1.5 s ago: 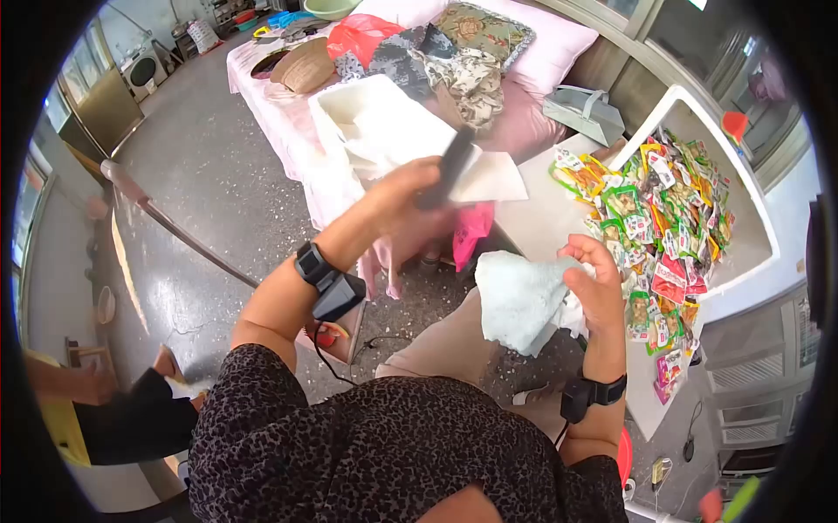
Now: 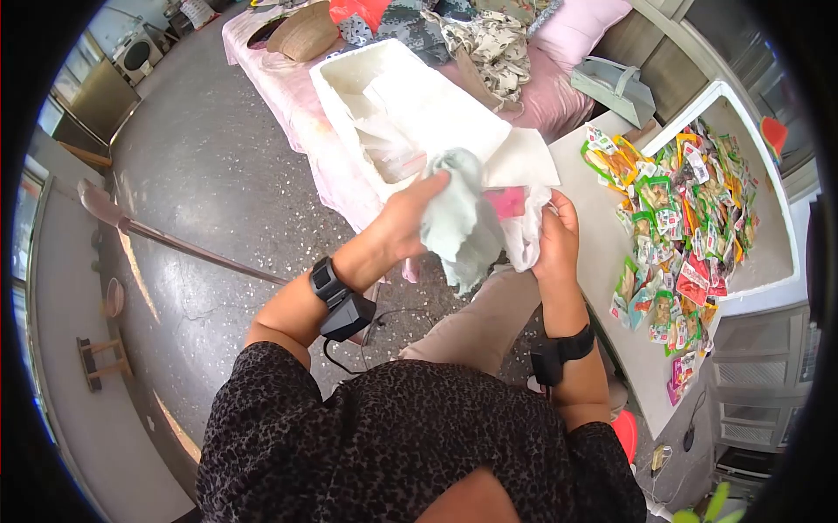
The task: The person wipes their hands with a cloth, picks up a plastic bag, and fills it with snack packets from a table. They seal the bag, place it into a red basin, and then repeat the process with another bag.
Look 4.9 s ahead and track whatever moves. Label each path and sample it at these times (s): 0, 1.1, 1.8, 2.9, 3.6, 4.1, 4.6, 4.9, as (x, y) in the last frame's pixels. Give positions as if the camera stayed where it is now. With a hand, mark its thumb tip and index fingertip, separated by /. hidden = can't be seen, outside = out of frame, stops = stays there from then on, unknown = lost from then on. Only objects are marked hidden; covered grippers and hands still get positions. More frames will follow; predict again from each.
pale blue-green cloth: (458, 220) (361, 39) stops
white tissue: (525, 229) (533, 218) (504, 220) hidden outside (388, 297) (356, 323) (356, 323)
left hand: (444, 171)/(468, 173) (534, 234)/(545, 207) (506, 222)/(501, 228) (684, 485)/(665, 519) outside (416, 283)/(423, 282) (325, 292)/(327, 293) (384, 210)/(372, 189)
right hand: (543, 204)/(543, 189) (568, 211)/(535, 192) (552, 231)/(525, 218) (562, 277)/(554, 263) (565, 283)/(556, 266) (560, 284)/(551, 270) (556, 280)/(546, 266) (559, 268)/(550, 258)

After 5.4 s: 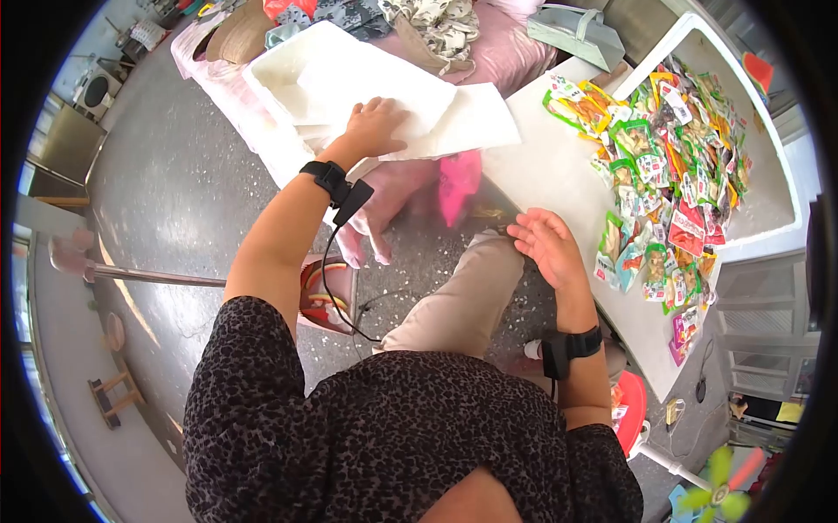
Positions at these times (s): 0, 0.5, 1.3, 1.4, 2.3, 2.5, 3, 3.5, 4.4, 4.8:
white paper sheets: (406, 98) (447, 106) (467, 74) (459, 34) (375, 13) stops
left hand: (399, 145)/(406, 114) (488, 126)/(473, 108) (430, 63)/(435, 53) (419, 11)/(428, 2) (498, 53)/(496, 44) (562, 157)/(563, 148) (592, 273)/(590, 261) (569, 204)/(562, 195) (304, 134)/(302, 124) (320, 122)/(317, 117)
right hand: (537, 222)/(528, 214) (533, 224)/(523, 216) (510, 235)/(503, 227) (511, 234)/(504, 227) (524, 232)/(514, 226) (559, 253)/(549, 243) (629, 326)/(625, 315) (640, 349)/(636, 339) (615, 318)/(611, 308) (609, 316)/(606, 307)

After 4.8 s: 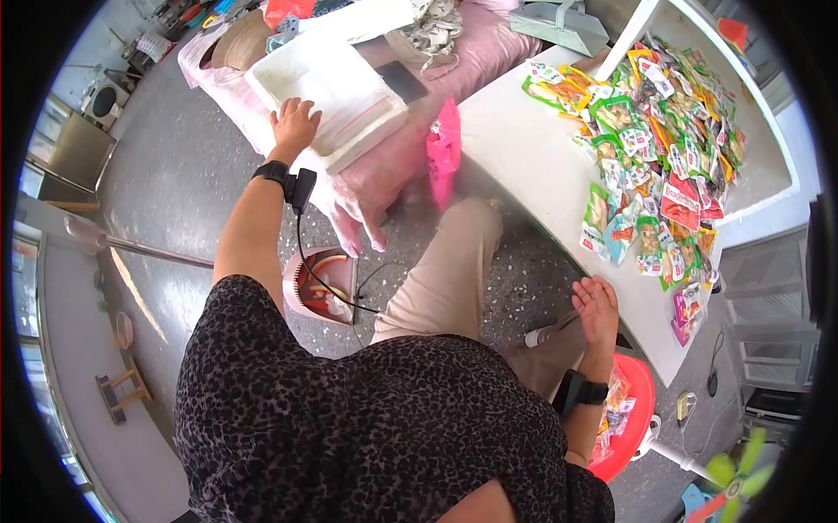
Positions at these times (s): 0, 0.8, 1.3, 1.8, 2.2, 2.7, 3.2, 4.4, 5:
clear zip bag: hidden hidden hidden hidden hidden (347, 105) (569, 226) (590, 241) (593, 234)
translucent plastic wrapper: (304, 107) (267, 79) (251, 19) outside stops
left hand: (313, 113)/(310, 109) (261, 71)/(266, 72) (260, 16)/(265, 12) (359, 27)/(362, 8) (331, 94)/(318, 81) (343, 86)/(339, 87) (558, 221)/(552, 219) (568, 267)/(575, 242) (574, 237)/(582, 218)
right hand: (598, 286)/(595, 277) (601, 292)/(598, 284) (597, 288)/(593, 281) (588, 283)/(583, 278) (581, 281)/(577, 275) (589, 288)/(585, 280) (578, 257)/(570, 248) (584, 238)/(579, 237) (588, 238)/(588, 231)

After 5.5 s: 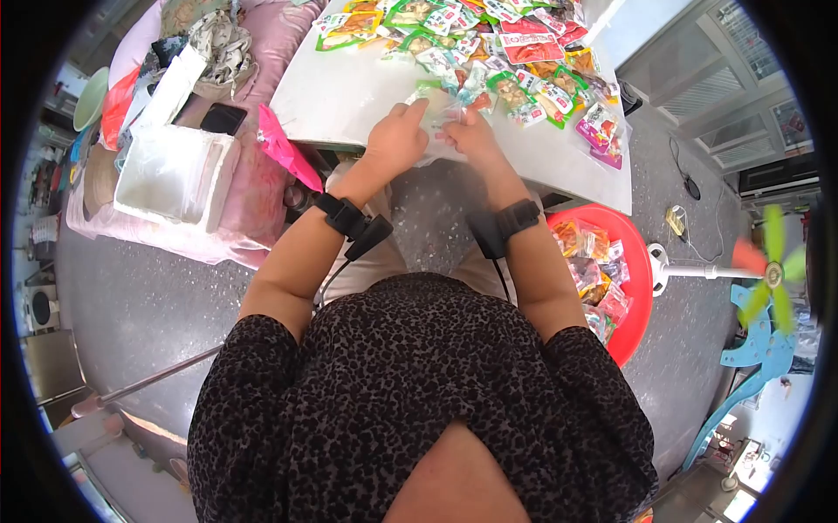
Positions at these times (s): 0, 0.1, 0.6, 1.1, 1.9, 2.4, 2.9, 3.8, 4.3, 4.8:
clear zip bag: (436, 120) (436, 120) (425, 92) (438, 113) (436, 115) (369, 102) (371, 102) (397, 119) stops
left hand: (419, 128)/(424, 101) (420, 125)/(424, 102) (402, 98)/(406, 88) (402, 119)/(405, 108) (400, 120)/(402, 110) (406, 121)/(403, 108) (403, 116)/(399, 108) (337, 116)/(327, 102) (222, 174)/(206, 165) (207, 191)/(196, 189)
right hand: (445, 126)/(446, 116) (446, 124)/(446, 114) (584, 97)/(573, 33) unknown

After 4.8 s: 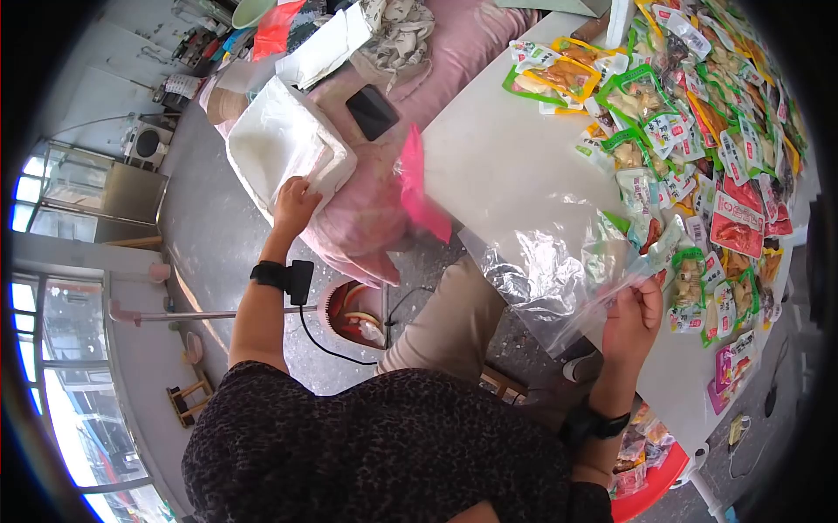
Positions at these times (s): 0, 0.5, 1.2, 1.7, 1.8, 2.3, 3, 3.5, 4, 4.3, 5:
small white foam box: (289, 150) (300, 162) (320, 216) (297, 179) stops
clear zip bag: (550, 272) (558, 281) (494, 306) (476, 327) (487, 325) (517, 292) (529, 236) (522, 253) (518, 315) (520, 363) (646, 207)
left hand: (318, 196)/(307, 186) (334, 220)/(325, 207) (374, 307)/(365, 295) (332, 251)/(324, 236) (323, 238)/(315, 223) (326, 81)/(328, 78) (323, 35)/(333, 38) outside unknown
right hand: (624, 293)/(627, 278) (624, 294)/(631, 281) (578, 342)/(588, 334) (568, 374)/(581, 366) (577, 371)/(586, 363) (611, 325)/(618, 312) (602, 249)/(608, 235) (601, 271)/(604, 258) (614, 358)/(619, 345) (614, 422)/(621, 424) (682, 256)/(686, 258)

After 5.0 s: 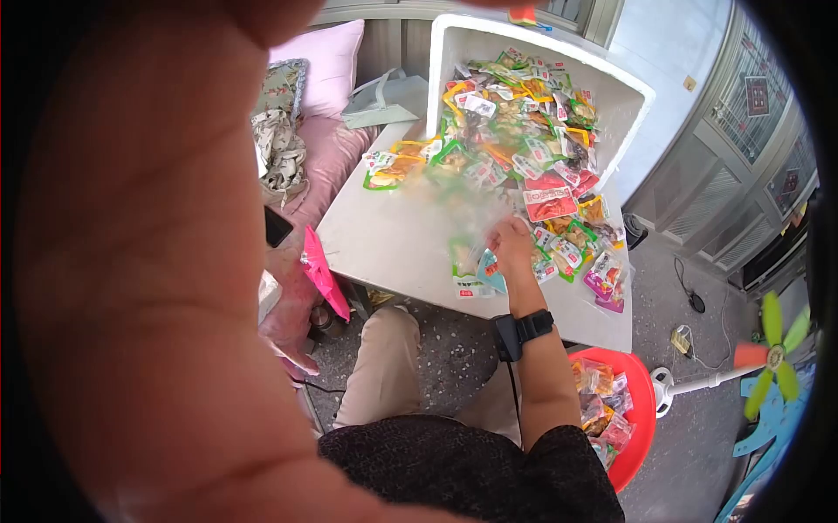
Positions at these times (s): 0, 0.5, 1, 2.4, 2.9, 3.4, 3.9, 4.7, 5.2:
clear zip bag: (465, 209) (449, 249) (431, 292) (385, 288) (386, 273) (363, 242) (411, 249) (412, 247) (421, 249)
light blue snack packet: (491, 268) (491, 268) (491, 268) (491, 268) (491, 268) (491, 268) (491, 268) (485, 255) (492, 244)
left hand: (498, 406)/(661, 345) (509, 487)/(697, 521) (445, 299)/(432, 271) (438, 318)/(435, 301) (427, 311)/(422, 301) (402, 274)/(397, 266) (413, 272)/(411, 271) (430, 270)/(426, 264) (429, 270)/(427, 265)
right hand: (498, 222)/(500, 221) (517, 234)/(517, 234) (469, 273)/(469, 269) (453, 281)/(452, 277) (436, 276)/(437, 275) (434, 249)/(434, 246) (452, 259)/(454, 254) (490, 284)/(494, 272) (511, 266)/(514, 263)

